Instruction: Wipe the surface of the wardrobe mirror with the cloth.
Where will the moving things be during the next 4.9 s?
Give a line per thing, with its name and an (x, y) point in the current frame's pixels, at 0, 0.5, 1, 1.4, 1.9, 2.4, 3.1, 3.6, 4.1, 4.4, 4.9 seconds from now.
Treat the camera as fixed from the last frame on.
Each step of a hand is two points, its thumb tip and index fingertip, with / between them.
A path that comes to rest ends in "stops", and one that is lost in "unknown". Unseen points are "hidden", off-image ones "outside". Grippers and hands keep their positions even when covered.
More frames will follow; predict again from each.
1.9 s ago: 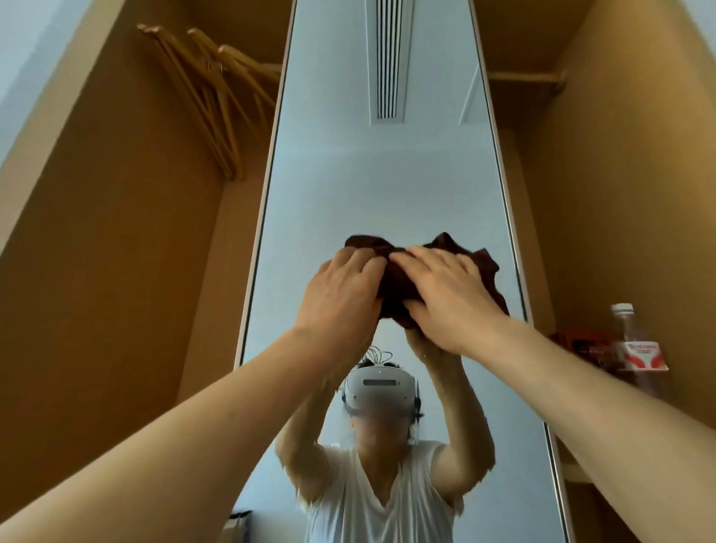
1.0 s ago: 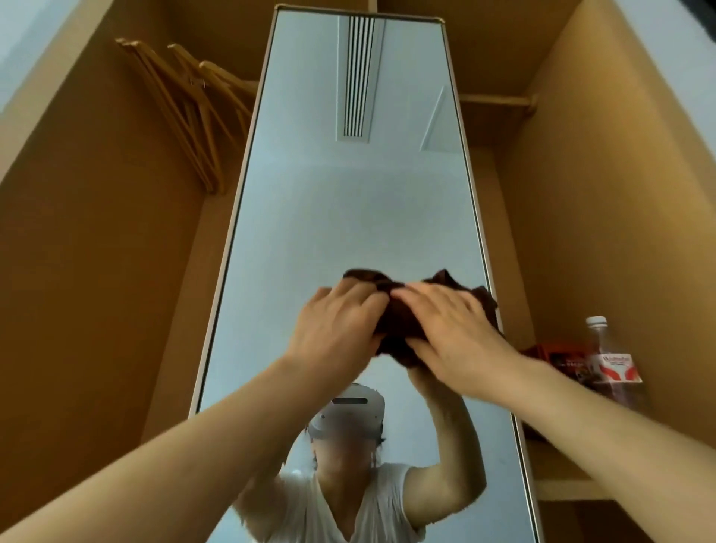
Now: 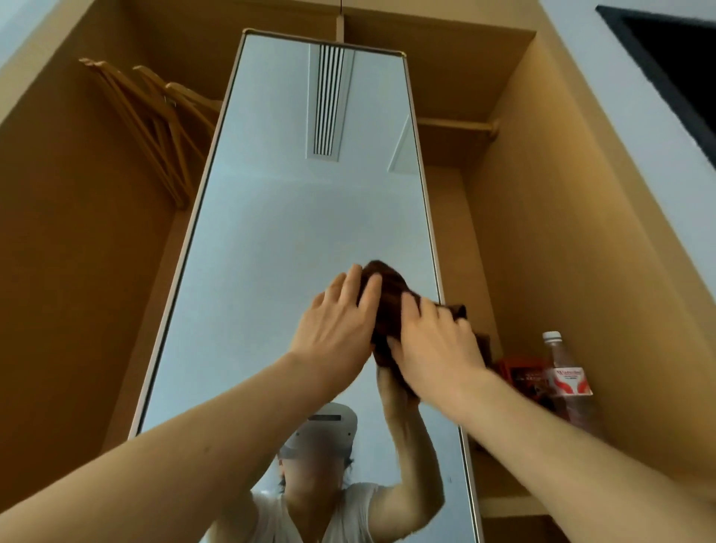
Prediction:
dark brown cloth: (408, 316) (420, 267) (420, 272) (427, 294) (430, 314) (416, 408) (405, 399) (392, 426) (387, 346) (366, 356) (321, 287)
left hand: (372, 324)/(376, 263) (395, 265)/(398, 234) (394, 270)/(395, 251) (396, 296)/(396, 270) (399, 313)/(400, 288) (364, 440)/(372, 399) (353, 431)/(357, 388) (342, 460)/(343, 412) (341, 378)/(342, 340) (331, 385)/(323, 339) (168, 290)/(173, 307)
right hand: (387, 329)/(406, 288) (411, 272)/(412, 239) (420, 281)/(415, 245) (423, 308)/(419, 263) (427, 329)/(425, 287) (406, 434)/(406, 367) (371, 427)/(378, 350) (362, 479)/(367, 394) (362, 366)/(363, 303) (339, 375)/(337, 312) (281, 304)/(299, 254)

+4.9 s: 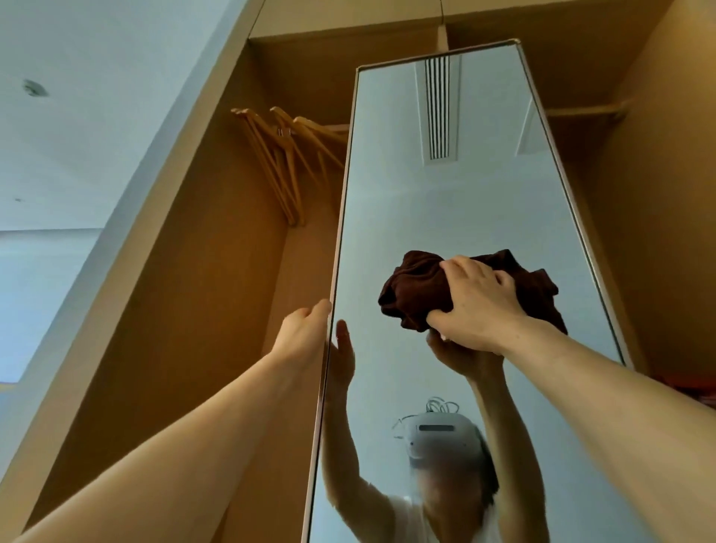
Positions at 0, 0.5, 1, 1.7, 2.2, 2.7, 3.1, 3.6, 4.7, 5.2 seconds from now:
dark brown cloth: (464, 293) (452, 273) (382, 299) (379, 285) (383, 390) (388, 339) (386, 429) (385, 441) (455, 365) (496, 419)
left hand: (326, 298)/(323, 313) (321, 316)/(337, 337) (296, 319)/(344, 341) (287, 329)/(341, 356) (285, 336)/(337, 363) (291, 338)/(334, 359) (311, 348)/(332, 376) (309, 358)/(330, 379) (331, 364)/(333, 377) (463, 448)/(470, 366)
right hand: (428, 310)/(437, 262) (413, 269)/(427, 221) (352, 315)/(335, 273) (343, 297)/(338, 258) (337, 432)/(322, 377) (345, 364)/(335, 314) (346, 474)/(311, 421) (351, 494)/(310, 447) (412, 396)/(398, 337) (469, 484)/(456, 402)

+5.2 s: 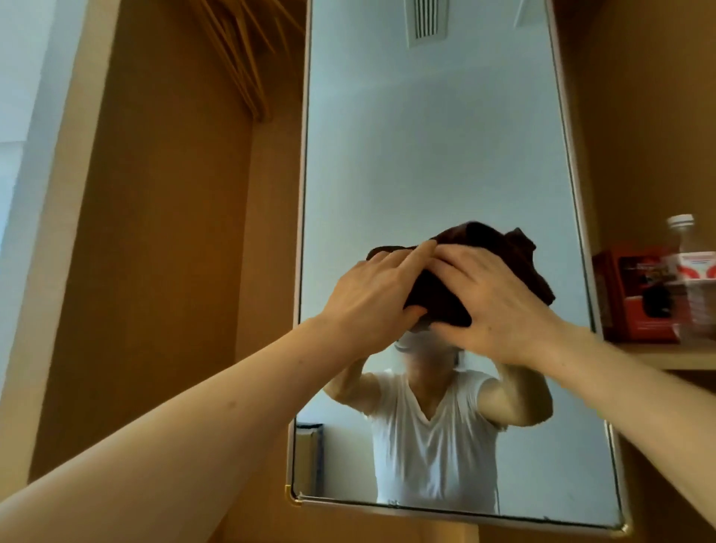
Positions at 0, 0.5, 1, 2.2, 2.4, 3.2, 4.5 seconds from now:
dark brown cloth: (456, 274) (491, 223) (491, 281) (492, 257) (498, 186) (519, 245) (487, 372)
left hand: (426, 300)/(435, 229) (466, 239)/(466, 184) (464, 307)/(460, 257) (466, 278)/(460, 234) (479, 198)/(474, 156) (490, 269)/(493, 215) (467, 400)/(460, 342)
right hand: (430, 328)/(423, 265) (470, 246)/(467, 190) (480, 319)/(474, 259) (475, 286)/(470, 231) (478, 207)/(472, 152) (500, 270)/(501, 211) (488, 423)/(483, 349)

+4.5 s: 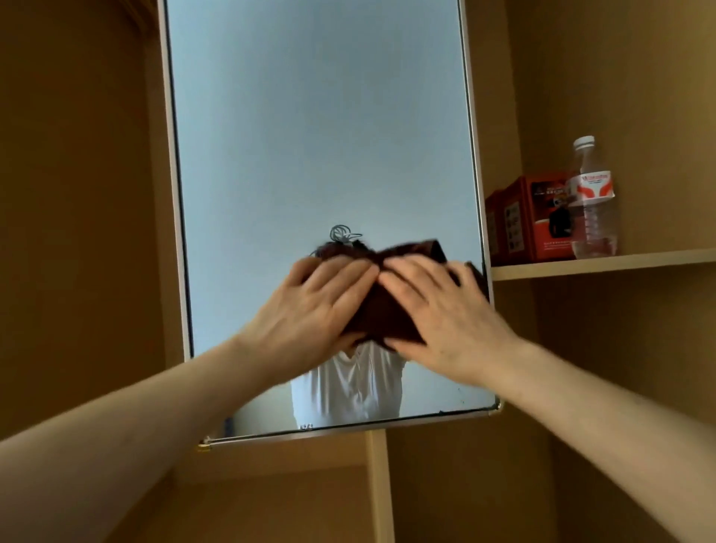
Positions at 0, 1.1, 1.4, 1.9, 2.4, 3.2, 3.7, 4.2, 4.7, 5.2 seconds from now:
dark brown cloth: (388, 293) (405, 361) (428, 290) (449, 392) (448, 304) (414, 316) (421, 254) (433, 325) (443, 399) (402, 364)
left hand: (366, 321)/(362, 266) (376, 391)/(380, 343) (400, 321)/(398, 271) (415, 420)/(430, 377) (428, 331)/(443, 289) (383, 343)/(394, 294) (396, 283)/(401, 235) (409, 353)/(409, 306) (412, 430)/(417, 384) (368, 399)/(373, 350)
right hand: (390, 341)/(386, 273) (411, 418)/(399, 349) (432, 340)/(424, 274) (439, 456)/(451, 382) (448, 360)/(470, 305) (406, 360)/(417, 300) (428, 287)/(431, 233) (441, 366)/(441, 304) (453, 443)/(443, 379) (407, 410)/(398, 344)

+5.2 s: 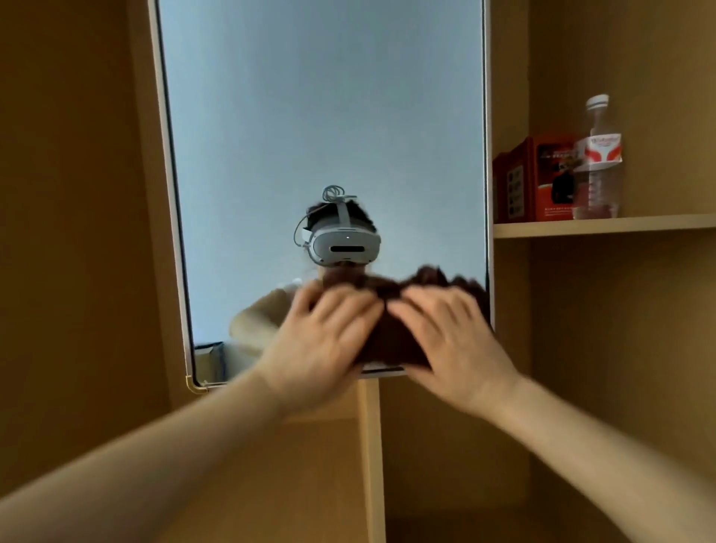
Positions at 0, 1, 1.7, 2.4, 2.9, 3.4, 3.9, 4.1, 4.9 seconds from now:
dark brown cloth: (398, 317) (352, 334) (340, 199) (272, 203) (270, 350) (332, 399) (381, 400) (348, 392) (263, 399)
left hand: (363, 349)/(369, 302) (317, 368)/(324, 328) (170, 200)/(190, 231) (161, 201)/(187, 230) (172, 195)/(199, 235) (193, 214)/(193, 241) (193, 215)/(197, 242) (191, 217)/(195, 243) (154, 207)/(171, 226)
right hand: (400, 360)/(395, 297) (353, 383)/(345, 321) (324, 238)/(306, 149) (222, 253)/(204, 181) (229, 414)/(219, 346) (279, 451)/(290, 386) (335, 462)/(337, 393) (297, 435)/(298, 379) (207, 383)/(217, 365)

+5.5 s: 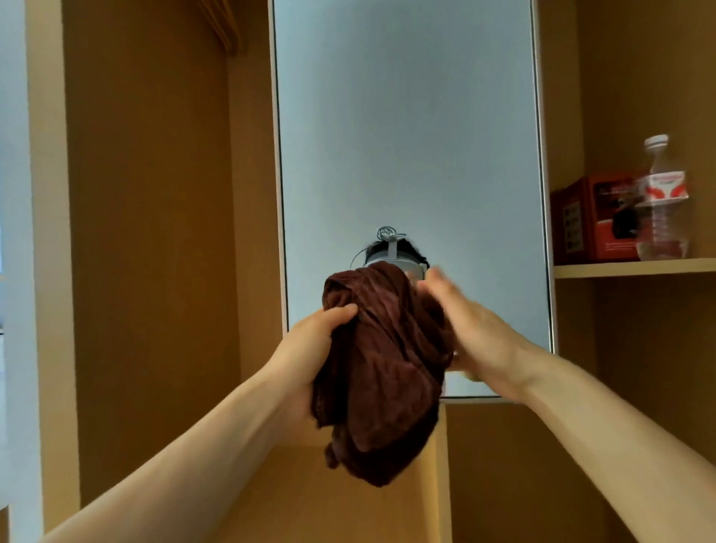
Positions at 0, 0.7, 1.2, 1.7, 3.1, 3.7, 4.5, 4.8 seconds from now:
dark brown cloth: (383, 367) (432, 241) (424, 191) (446, 204) (485, 210) (475, 336) stops
left hand: (351, 316)/(364, 326) (399, 170)/(375, 122) (452, 177)/(444, 136) (454, 233)/(452, 158) (491, 232)/(506, 169) (466, 337)/(473, 325) (467, 332)/(487, 320) (470, 334)/(488, 326)
right hand: (422, 271)/(391, 279) (409, 253)/(418, 208) (427, 198)/(424, 147) (458, 227)/(452, 179) (501, 233)/(498, 182) (517, 286)/(499, 257) (519, 226)/(511, 167) (518, 220)/(509, 163)

